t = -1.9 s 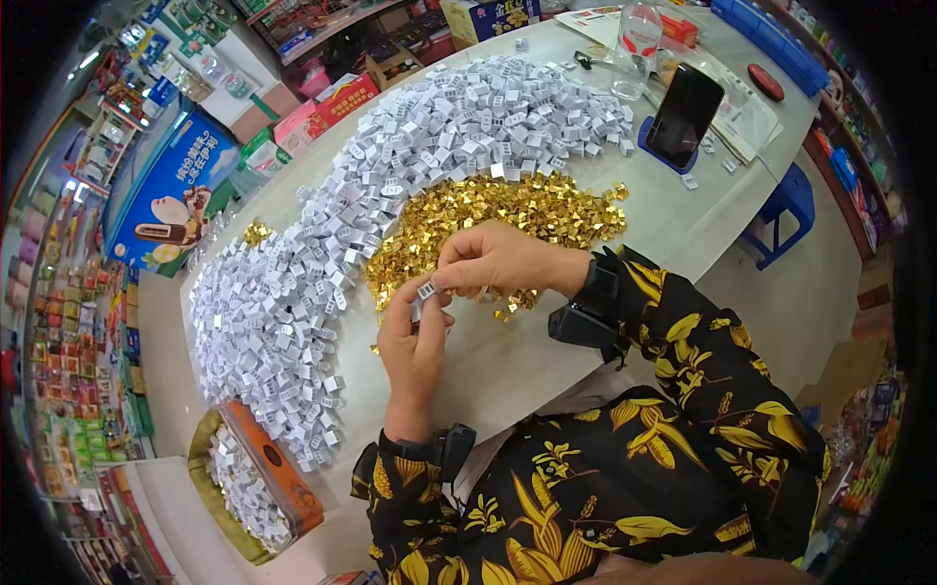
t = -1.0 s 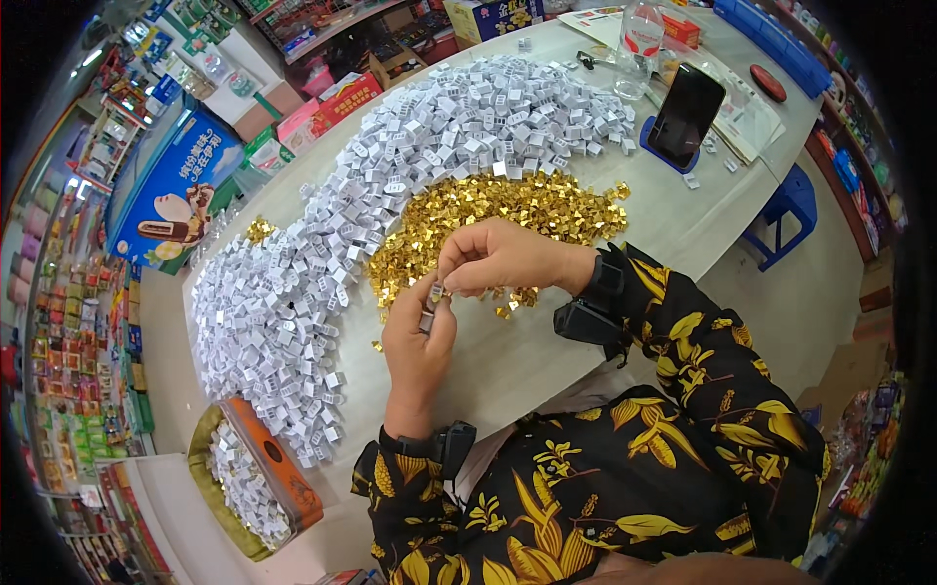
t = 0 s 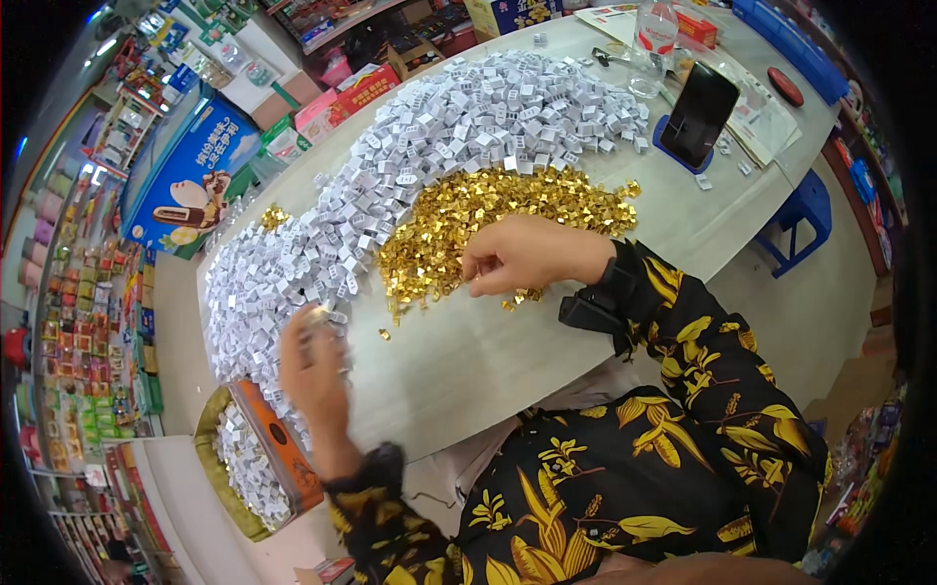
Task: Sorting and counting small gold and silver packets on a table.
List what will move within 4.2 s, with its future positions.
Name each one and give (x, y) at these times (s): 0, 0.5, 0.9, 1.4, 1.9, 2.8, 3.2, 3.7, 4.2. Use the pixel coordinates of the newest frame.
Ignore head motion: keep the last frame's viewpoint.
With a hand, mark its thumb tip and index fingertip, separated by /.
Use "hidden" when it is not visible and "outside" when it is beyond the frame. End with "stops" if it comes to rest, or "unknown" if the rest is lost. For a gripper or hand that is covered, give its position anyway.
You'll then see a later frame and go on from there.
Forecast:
small white plastic piece: hidden hidden hidden (407, 271) (417, 278) (445, 287) (439, 291) (458, 295) (457, 295)
left hand: (322, 333)/(313, 311) (232, 400)/(216, 388) (366, 288)/(354, 278) (413, 281)/(408, 266) (416, 281)/(412, 269) (439, 293)/(446, 275) (436, 292)/(445, 281) (453, 291)/(460, 284) (456, 290)/(462, 284)
right hand: (475, 291)/(476, 280) (482, 280)/(484, 273) (482, 302)/(477, 296) (475, 296)/(474, 289) (462, 294)/(459, 289) (449, 275)/(437, 274) (468, 296)/(445, 279) (672, 385)/(667, 401) unknown

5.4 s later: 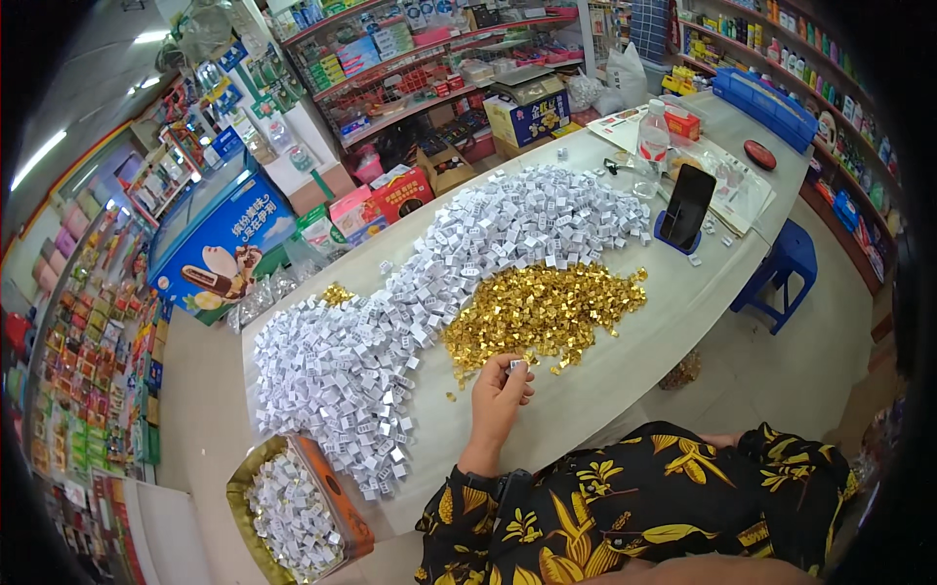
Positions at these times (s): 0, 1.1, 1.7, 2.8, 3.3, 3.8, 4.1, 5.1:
left hand: (522, 364)/(521, 359) (526, 366)/(522, 361) (517, 372)/(516, 367) (600, 453)/(600, 451) (598, 466)/(600, 459) (600, 457)/(617, 442) (635, 454)/(646, 438) (662, 453)/(672, 441)

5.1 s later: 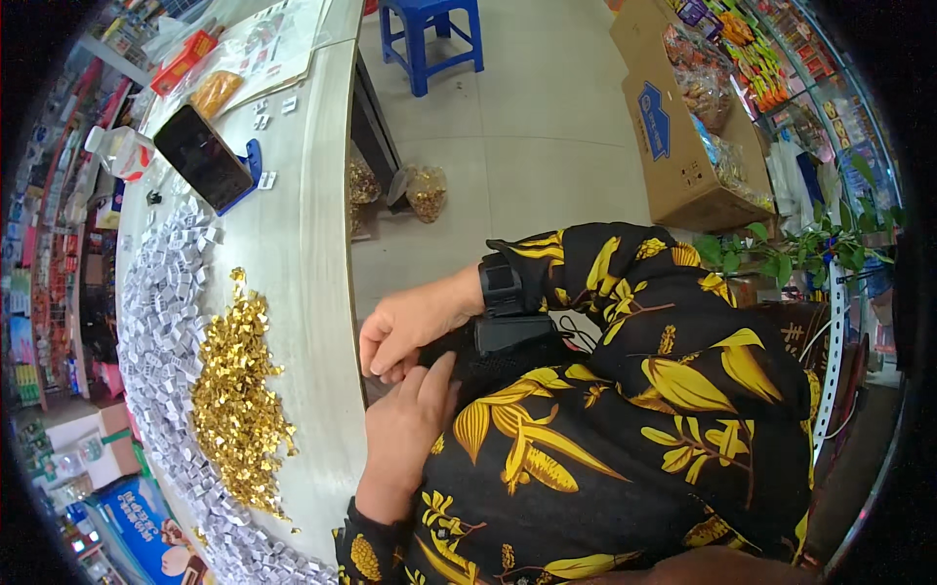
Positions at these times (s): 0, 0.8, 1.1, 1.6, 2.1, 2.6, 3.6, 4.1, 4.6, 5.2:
left hand: (453, 385)/(447, 367) (451, 404)/(455, 388) (448, 405)/(454, 385) (446, 417)/(457, 388) (449, 416)/(460, 384) (442, 422)/(458, 383) (446, 428)/(466, 384) (447, 427)/(464, 386) (437, 417)/(433, 405) (440, 385)/(430, 382)
right hand: (377, 367)/(380, 368) (515, 345)/(519, 328) (509, 351)/(509, 332) (513, 355)/(515, 337) (486, 347)/(502, 345) (490, 344)/(506, 342) (511, 325)/(504, 318) (508, 331)/(504, 322) (439, 376)/(437, 354) (456, 353)/(450, 351)

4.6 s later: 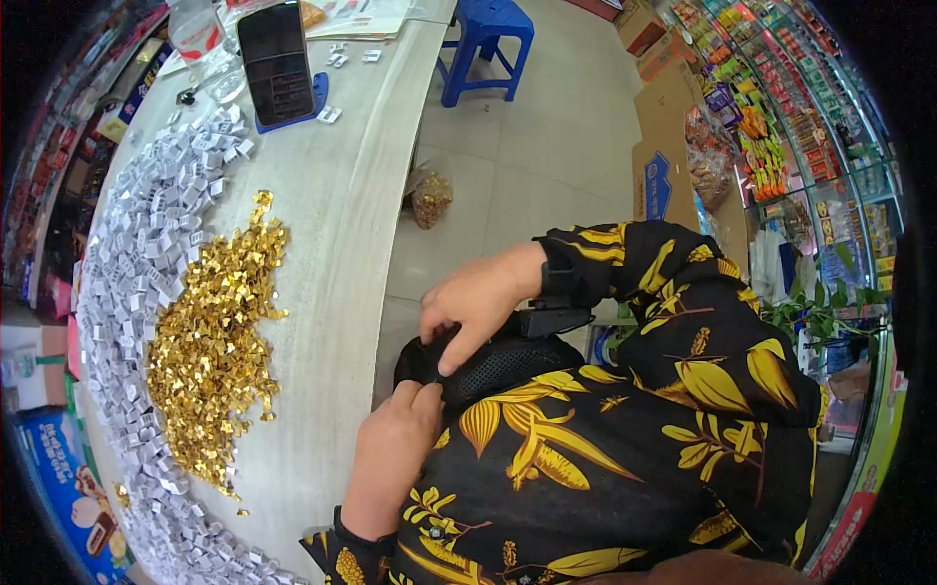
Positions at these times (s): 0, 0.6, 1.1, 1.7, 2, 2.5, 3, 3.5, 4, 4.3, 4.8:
small white plastic piece: hidden hidden hidden (303, 454) (285, 482) (273, 477) (252, 448) (255, 444) (256, 438) (271, 453) hidden
left hand: (438, 408)/(436, 394) (446, 375)/(435, 370) (435, 370)/(422, 372) (311, 453)/(294, 427) (293, 481)/(268, 464) (280, 475)/(260, 460) (263, 439)/(239, 428) (268, 443)/(250, 429) (268, 446)/(250, 432) (273, 457)/(259, 444) (225, 551)/(229, 541)
right hand: (449, 365)/(444, 344) (476, 342)/(466, 341) (570, 342)/(563, 345) (358, 354)/(343, 340) (301, 412)/(285, 400) (277, 404)/(270, 395) (244, 441)/(235, 440) (261, 431)/(250, 431) (258, 428)/(260, 424) (270, 447)/(279, 436) (275, 441)/(255, 433)

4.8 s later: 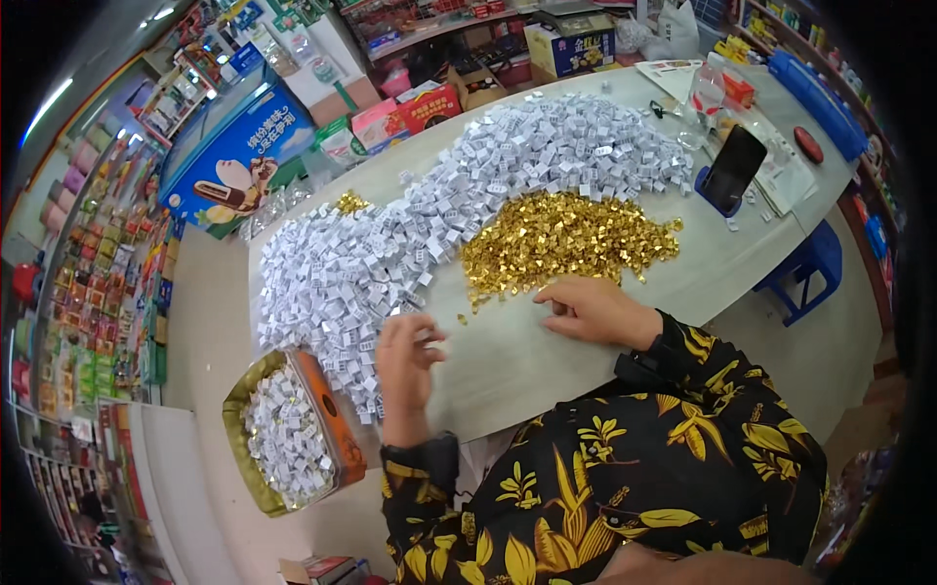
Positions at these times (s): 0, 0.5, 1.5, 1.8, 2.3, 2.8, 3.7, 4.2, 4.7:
small white plastic piece: hidden hidden (528, 312) (531, 316) (534, 314) (499, 303) (521, 304) stops
left hand: (413, 318)/(423, 319) (408, 358)/(405, 342) (535, 316)/(534, 296) (538, 319)/(536, 297) (537, 322)/(537, 304) (515, 304)/(509, 297) (527, 311)/(520, 297) (529, 315)/(527, 294) (528, 314)/(529, 293)
right hand: (550, 324)/(542, 307) (555, 311)/(550, 297) (545, 302)/(540, 299) (546, 309)/(542, 305) (547, 311)/(549, 315) (558, 307)/(558, 294) (564, 311)/(557, 302) (542, 304)/(532, 288) (546, 304)/(541, 302)

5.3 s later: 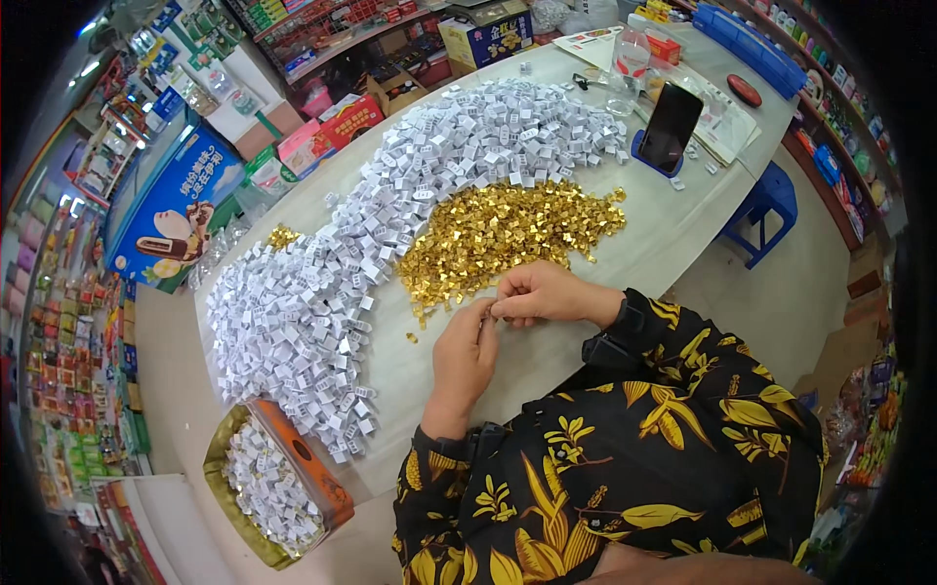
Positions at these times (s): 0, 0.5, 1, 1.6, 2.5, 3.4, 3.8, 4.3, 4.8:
small white plastic piece: hidden hidden hidden hidden hidden (388, 311) (421, 311) (440, 306) (453, 305)
left hand: (489, 318)/(490, 299) (379, 277)/(378, 280) (381, 279)/(364, 272) (474, 311)/(477, 297) (476, 324)/(478, 303) (409, 306)/(404, 294) (433, 305)/(421, 292) (449, 309)/(437, 293) (459, 315)/(453, 298)
right hand: (498, 311)/(505, 312) (508, 320)/(508, 303) (498, 316)/(498, 307) (490, 301)/(485, 294) (494, 313)/(496, 316) (485, 298)/(483, 289) (485, 301)/(480, 292) (492, 302)/(489, 296) (480, 303)/(475, 295)

